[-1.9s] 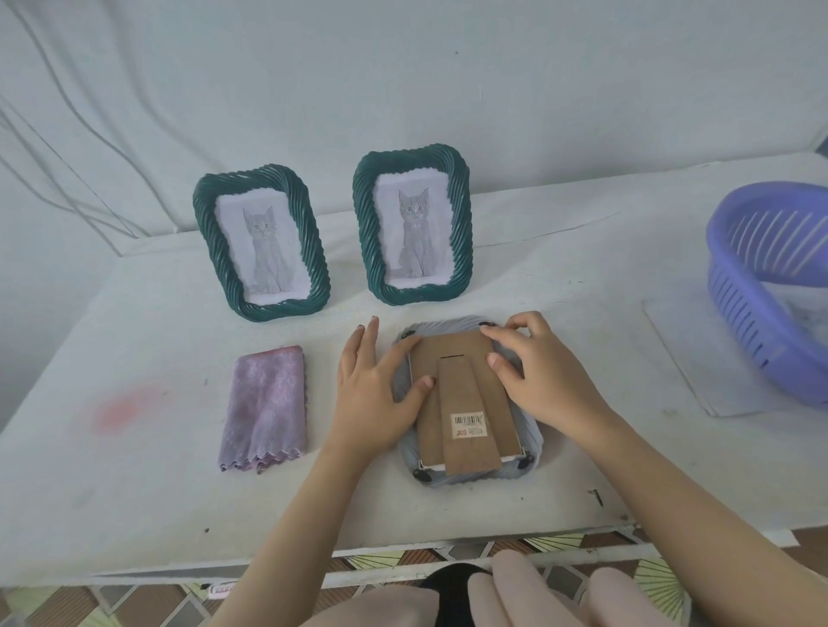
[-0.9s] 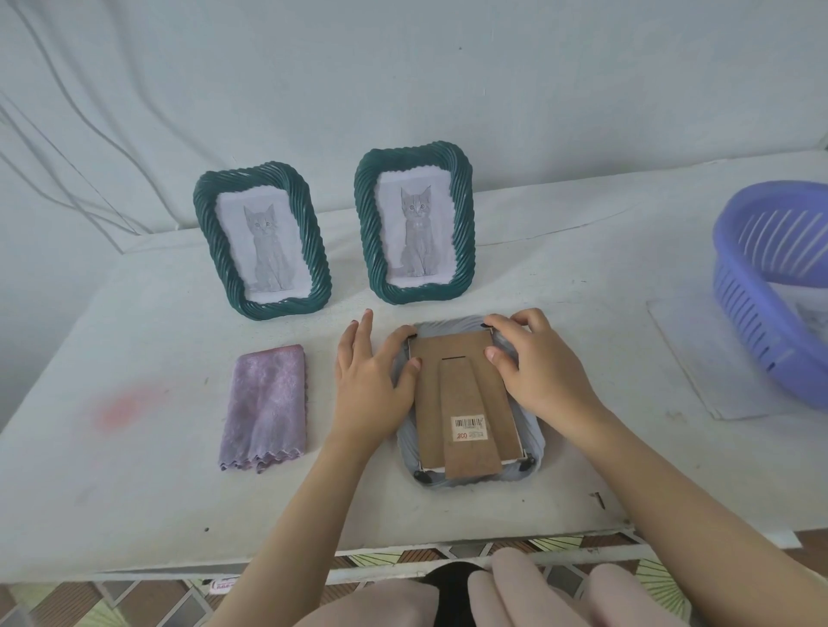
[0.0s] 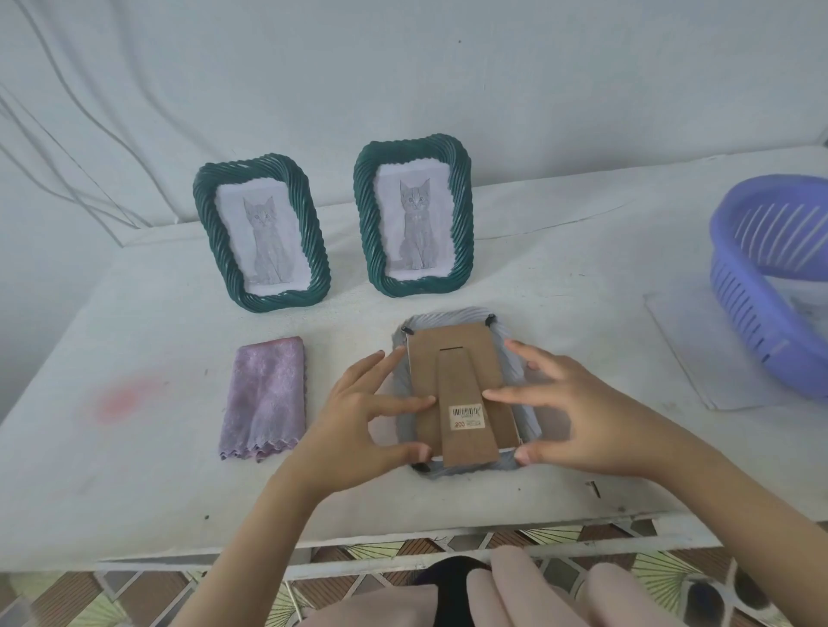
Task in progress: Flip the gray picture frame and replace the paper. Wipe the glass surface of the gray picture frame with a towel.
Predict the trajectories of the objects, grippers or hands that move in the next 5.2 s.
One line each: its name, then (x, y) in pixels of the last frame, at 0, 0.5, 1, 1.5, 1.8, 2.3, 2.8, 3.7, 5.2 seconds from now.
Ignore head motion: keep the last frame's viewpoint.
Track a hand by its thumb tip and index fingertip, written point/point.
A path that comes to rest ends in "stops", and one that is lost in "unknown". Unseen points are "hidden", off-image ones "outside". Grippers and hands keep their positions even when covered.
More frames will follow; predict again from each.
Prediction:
gray picture frame: (464, 392) (464, 392) (464, 390) (451, 372) (412, 367) (448, 381) (451, 392) (449, 392) (439, 389)
folded purple towel: (265, 398) (265, 398) (265, 398) (265, 398) (265, 398) (265, 398) (265, 398) (309, 375) (442, 373)
left hand: (433, 454)/(442, 400) (435, 444)/(441, 405) (454, 436)/(438, 396) (501, 365)/(452, 315) (422, 328)/(427, 296) (390, 383)/(388, 348) (383, 395)/(386, 370) (294, 366)/(287, 330) (435, 463)/(403, 363)
right hand: (510, 458)/(479, 398) (507, 455)/(477, 400) (497, 437)/(480, 389) (572, 319)/(516, 301) (500, 334)/(477, 314) (502, 376)/(504, 335) (499, 381)/(500, 351) (493, 382)/(494, 344) (438, 417)/(417, 384)

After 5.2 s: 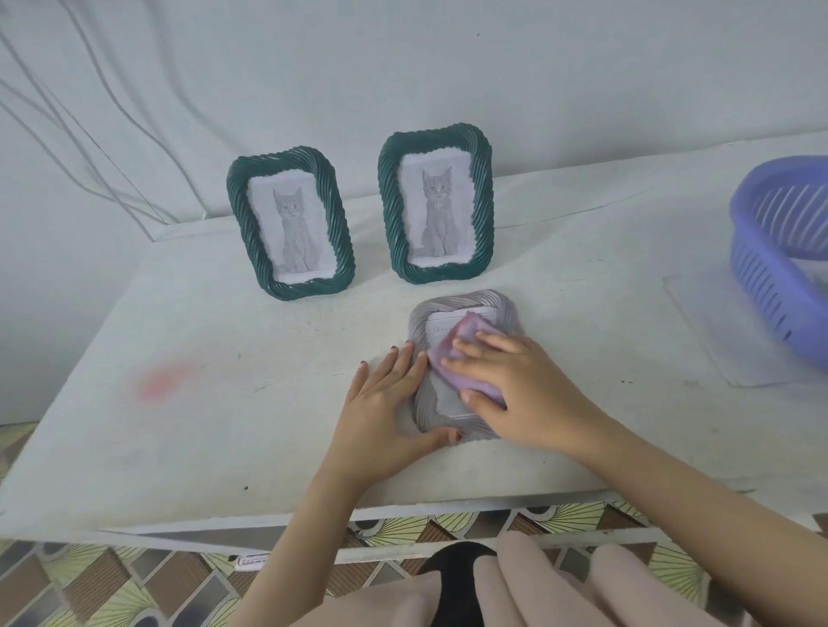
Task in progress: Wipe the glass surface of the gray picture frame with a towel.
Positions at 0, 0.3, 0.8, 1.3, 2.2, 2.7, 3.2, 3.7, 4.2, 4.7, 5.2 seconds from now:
gray picture frame: (466, 365) (467, 365) (468, 365) (467, 365) (472, 366) (469, 367) (474, 370) (500, 363) (522, 343) (559, 320) (583, 253)
folded purple towel: (467, 352) (473, 366) (481, 385) (465, 336) (460, 376) (337, 378) (316, 382) stops
left hand: (464, 434)/(429, 343) (466, 437)/(427, 343) (461, 432)/(428, 343) (460, 431)/(428, 343) (450, 352)/(437, 322) (313, 362)/(330, 340) (448, 394)/(431, 339) (471, 407)/(465, 341) (480, 375)/(473, 304) (501, 353)/(490, 262) (522, 289)/(517, 182)
right hand: (464, 392)/(443, 363) (482, 392)/(457, 372) (486, 419)/(460, 399) (459, 361)/(438, 337) (471, 345)/(458, 309) (511, 379)/(522, 336) (520, 379)/(540, 315) (550, 384)/(562, 305) (593, 340)/(605, 280) (660, 294)/(649, 228) (686, 200)/(665, 155)

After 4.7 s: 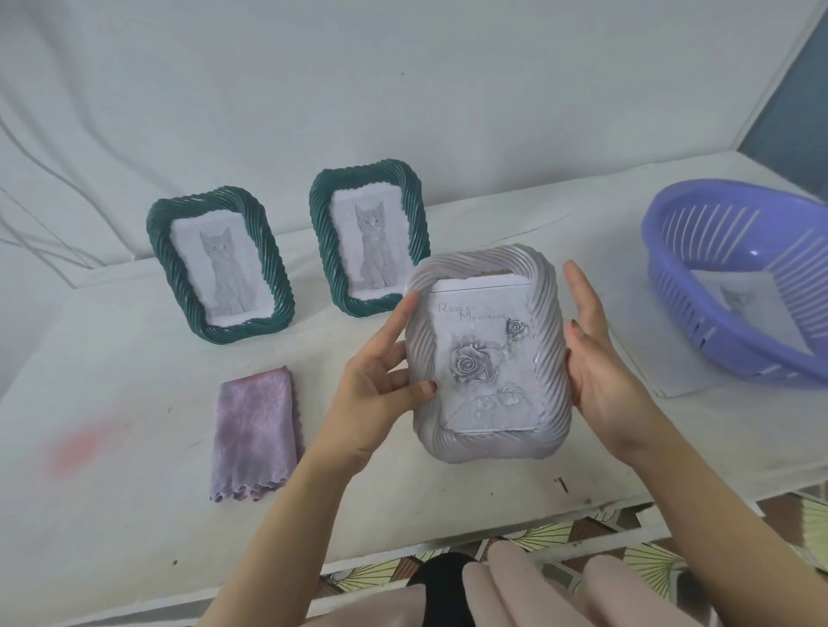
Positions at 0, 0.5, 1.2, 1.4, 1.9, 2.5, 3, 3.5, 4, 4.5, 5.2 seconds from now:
gray picture frame: (488, 353) (507, 283) (517, 204) (512, 207) (512, 213) stops
purple plastic basket: (749, 284) (749, 284) (749, 284) (749, 284) (749, 284) (749, 284) (789, 287) (800, 285) outside outside outside
left hand: (437, 388)/(419, 298) (453, 322)/(437, 219) (471, 248)/(463, 157) (469, 250)/(460, 162) (470, 251)/(464, 167) (549, 331)/(560, 313) (616, 324)/(592, 272) (614, 316)/(603, 278) (616, 306)/(602, 272) (620, 304)/(610, 276) (600, 299)/(640, 274)
right hand: (569, 327)/(561, 258) (592, 231)/(571, 189) (589, 145)/(561, 127) (580, 152)/(557, 135) (568, 164)/(540, 165) (725, 224)/(710, 193) (777, 360)/(768, 323) (772, 352)/(766, 309) (786, 343)/(784, 295) (804, 339)/(808, 285) (803, 337)/(811, 281)

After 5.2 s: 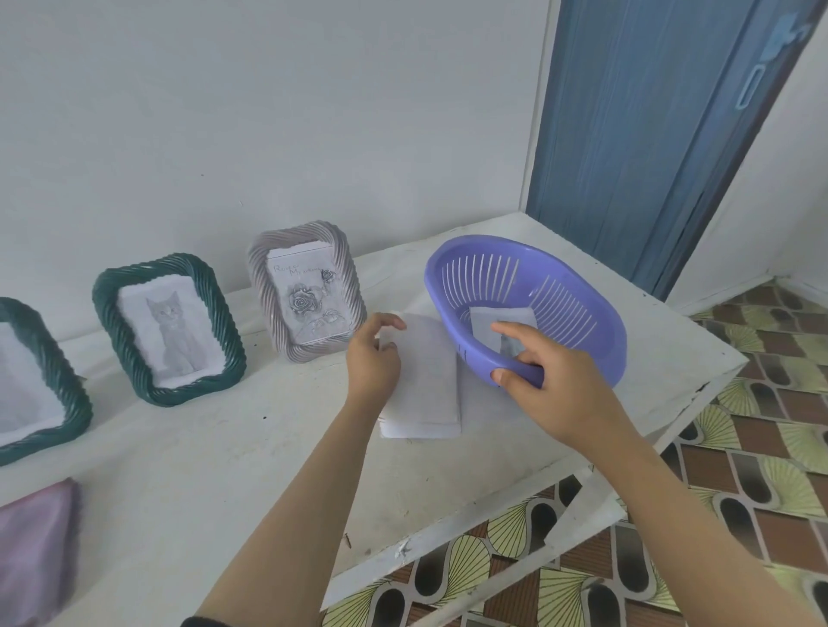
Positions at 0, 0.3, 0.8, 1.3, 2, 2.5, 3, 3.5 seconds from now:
purple plastic basket: (527, 315) (519, 323) (544, 331) (544, 331) (544, 331) (522, 338) (524, 326) (521, 324)
stack of rose drawing papers: (422, 378) (387, 351) (477, 285) (476, 311) (485, 303) (517, 276) (509, 341) (508, 346)
left hand: (382, 353)/(405, 328) (353, 324)/(369, 282) (422, 286)/(420, 236) (388, 248)/(409, 243) (453, 318)/(464, 278) (461, 345)/(469, 315) (488, 391)/(474, 357) (490, 388)/(474, 350)
right hand: (494, 366)/(491, 321) (483, 385)/(477, 342) (471, 322)/(447, 313) (508, 316)/(538, 256) (530, 308)/(546, 254) (567, 285)/(552, 258) (551, 328)/(527, 322) (525, 320)/(522, 304)

